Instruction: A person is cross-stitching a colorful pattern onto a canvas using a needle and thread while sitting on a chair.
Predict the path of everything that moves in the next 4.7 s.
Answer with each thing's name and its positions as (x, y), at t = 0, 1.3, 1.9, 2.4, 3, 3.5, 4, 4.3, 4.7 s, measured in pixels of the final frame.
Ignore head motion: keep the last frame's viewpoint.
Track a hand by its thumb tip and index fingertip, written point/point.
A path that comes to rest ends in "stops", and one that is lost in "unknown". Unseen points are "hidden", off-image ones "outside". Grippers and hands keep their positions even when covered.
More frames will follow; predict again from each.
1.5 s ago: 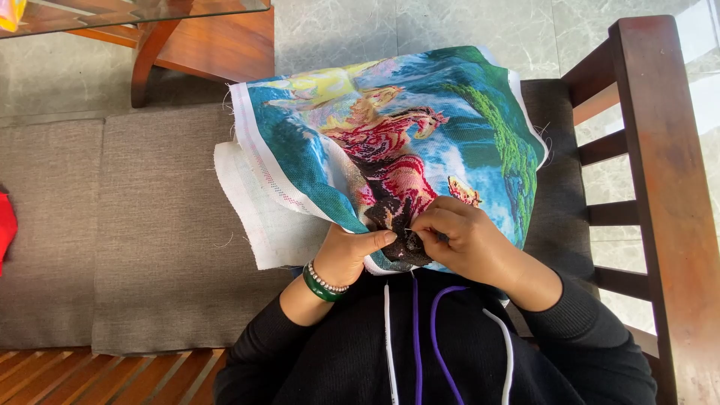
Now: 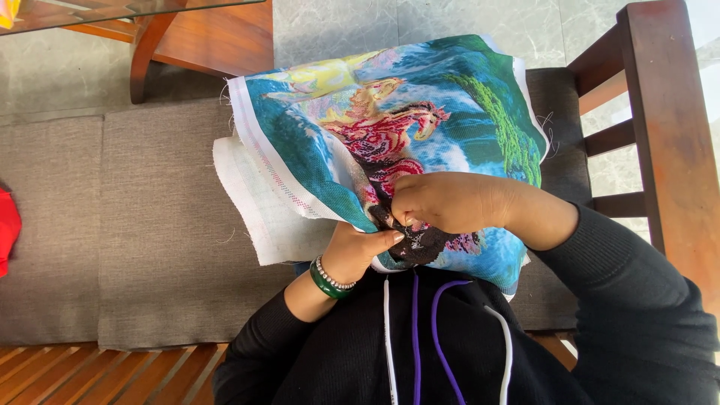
horse-pattern cross-stitch canvas: (388, 152) (389, 151) (388, 150) (387, 150) (389, 155) (389, 153) (379, 138) (381, 145) (382, 147)
sewing needle with dark thread: (405, 230) (407, 230) (405, 230) (396, 228) (382, 288) (359, 329) (365, 179) (376, 172) (370, 175)
left hand: (409, 234)/(398, 201) (403, 236)/(394, 207) (404, 236)/(396, 207) (397, 228)/(384, 188) (376, 215)/(363, 186) (383, 224)/(384, 203) (328, 163)/(321, 170) (276, 179)/(253, 177) (344, 182)/(333, 151)
right hand: (405, 215)/(412, 219) (403, 215)/(411, 222) (403, 217)/(411, 224) (408, 237)/(396, 232) (398, 300)/(382, 292) (370, 332)/(366, 333) (367, 182)/(360, 166) (377, 174)/(368, 140) (379, 175)/(365, 167)

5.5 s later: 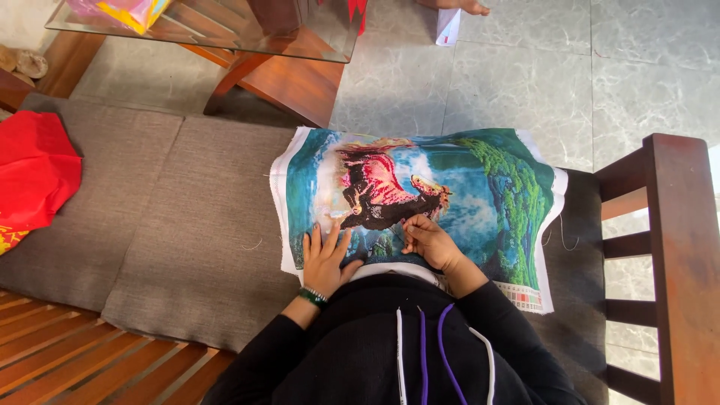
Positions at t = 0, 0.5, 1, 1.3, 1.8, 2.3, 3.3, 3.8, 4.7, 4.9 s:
sewing needle with dark thread: (405, 226) (407, 227) (406, 228) (406, 226) (405, 228) (404, 231) (404, 231) (402, 233) (366, 269) (347, 275)
left hand: (363, 262)/(350, 230) (339, 279)/(329, 249) (282, 266)/(279, 241) (283, 263)/(278, 237) (278, 248)/(282, 244) (184, 205)/(195, 204) (247, 170)/(214, 170) (286, 185)/(265, 180) (361, 212)/(354, 205) (376, 199)/(377, 201)
right hand: (407, 227)/(403, 226) (410, 228)/(406, 226) (407, 229)/(403, 227) (406, 229)/(403, 228) (404, 230)/(401, 229) (404, 232)/(401, 230) (406, 232)/(403, 230) (405, 233)/(400, 231) (365, 266)/(360, 268) (348, 273)/(344, 274)

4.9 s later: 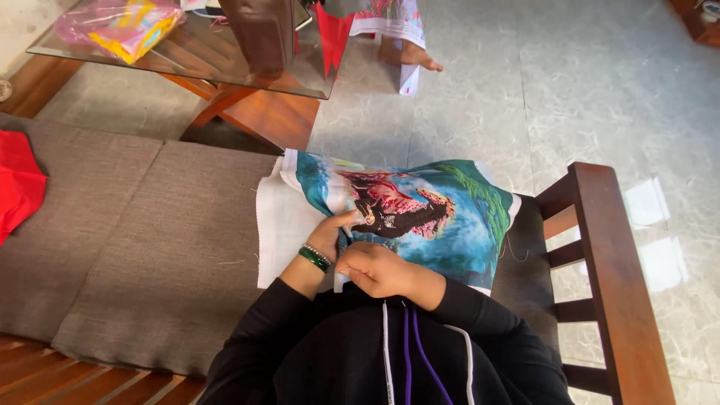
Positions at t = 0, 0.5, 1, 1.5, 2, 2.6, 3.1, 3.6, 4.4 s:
horse-pattern cross-stitch canvas: (399, 216) (415, 224) (402, 224) (395, 218) stops
sewing needle with dark thread: (340, 273) (348, 358) (440, 331) (415, 267) (405, 263) (407, 263) (402, 267) (403, 268) (400, 257)
left hand: (360, 213)/(360, 215) (388, 244)/(376, 254) (389, 248)/(380, 261) (398, 260)/(378, 269) (397, 265)/(391, 247) (395, 269)/(389, 250) (401, 274)/(387, 264) (404, 278)/(389, 269) (405, 265)/(399, 249)
right hand: (341, 271)/(337, 273) (363, 354)/(351, 362) (469, 351)/(448, 354) (421, 268)/(416, 258) (412, 266)/(410, 262) (413, 260)/(411, 259) (410, 263)/(409, 268) (409, 265)/(408, 270) (416, 256)/(406, 256)

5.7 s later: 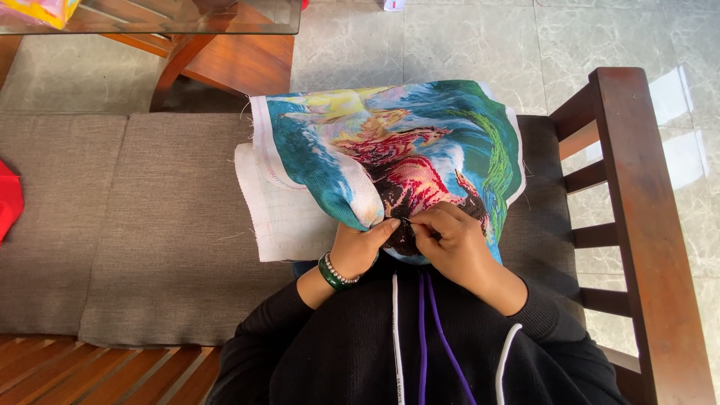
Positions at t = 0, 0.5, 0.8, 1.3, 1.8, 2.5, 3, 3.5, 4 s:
sewing needle with dark thread: (407, 220) (405, 220) (405, 220) (404, 223) (403, 222) (461, 151) (479, 133) (412, 226) (410, 225)
left hand: (401, 224)/(388, 194) (402, 227)/(388, 196) (399, 225)/(385, 198) (404, 226)/(392, 205) (406, 227)/(398, 209) (411, 230)/(394, 201) (407, 232)/(389, 202) (408, 227)/(388, 192) (407, 229)/(392, 197)
right hand: (416, 223)/(412, 220) (414, 221)/(411, 218) (412, 215)/(411, 219) (411, 217)/(410, 223) (407, 219)/(408, 224) (463, 149)/(462, 146) (487, 124)/(482, 126) (421, 228)/(417, 222) (418, 226)/(413, 224)

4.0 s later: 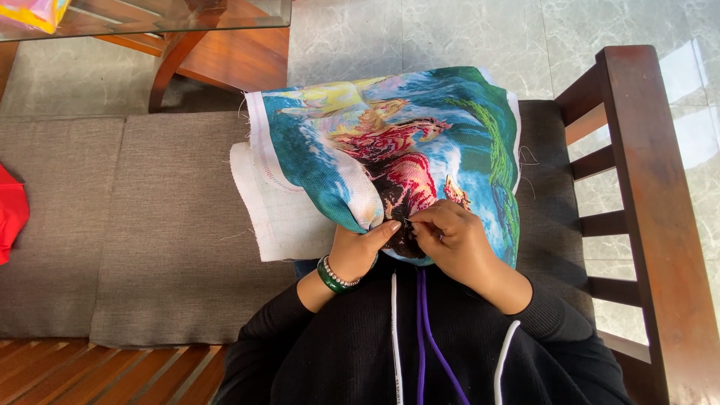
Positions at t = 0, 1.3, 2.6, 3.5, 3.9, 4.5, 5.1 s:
sewing needle with dark thread: (407, 220) (403, 225) (483, 165) (410, 226) (410, 225) (412, 224) (393, 225)
left hand: (405, 225)/(388, 192) (406, 228)/(394, 210) (402, 233)/(391, 204) (405, 234)/(390, 200) (405, 232)/(394, 199) stops
right hand: (416, 221)/(411, 219) (409, 220)/(407, 227) (491, 155)/(482, 161) (423, 223)/(413, 221) (423, 223)/(413, 221) (422, 222)/(413, 220) (410, 219)/(412, 226)

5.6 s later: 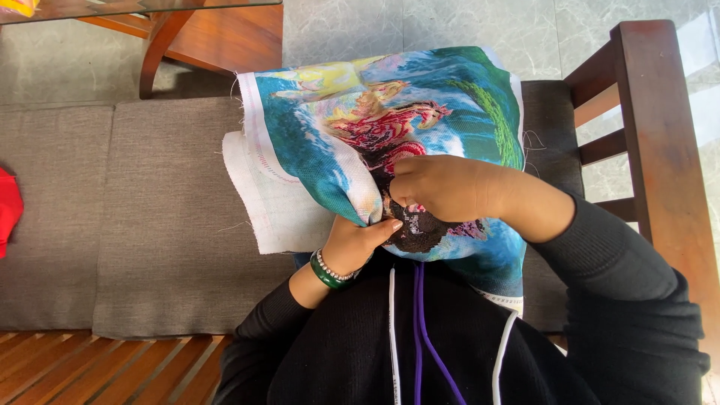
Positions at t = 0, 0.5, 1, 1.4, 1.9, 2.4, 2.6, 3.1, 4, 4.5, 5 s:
sewing needle with dark thread: (405, 210) (407, 215) (406, 214) (406, 217) (398, 217) (380, 304) (370, 323) (366, 304) (371, 186) (338, 205) (341, 216)
left hand: (405, 225)/(396, 196) (399, 229)/(393, 206) (399, 229)/(395, 207) (398, 230)/(394, 209) (399, 224)/(393, 194) (399, 213)/(378, 178) (394, 211)/(385, 185) (396, 208)/(377, 181) (344, 171)/(337, 155) (249, 173)/(207, 162) (323, 160)/(312, 134)
right hand: (414, 192)/(403, 198) (405, 196)/(411, 210) (410, 196)/(407, 209) (407, 201)/(410, 212) (413, 219)/(400, 217) (388, 300)/(374, 302) (376, 320)/(371, 320) (370, 301)/(363, 305) (371, 190)/(360, 163) (340, 213)/(326, 180) (346, 223)/(343, 219)

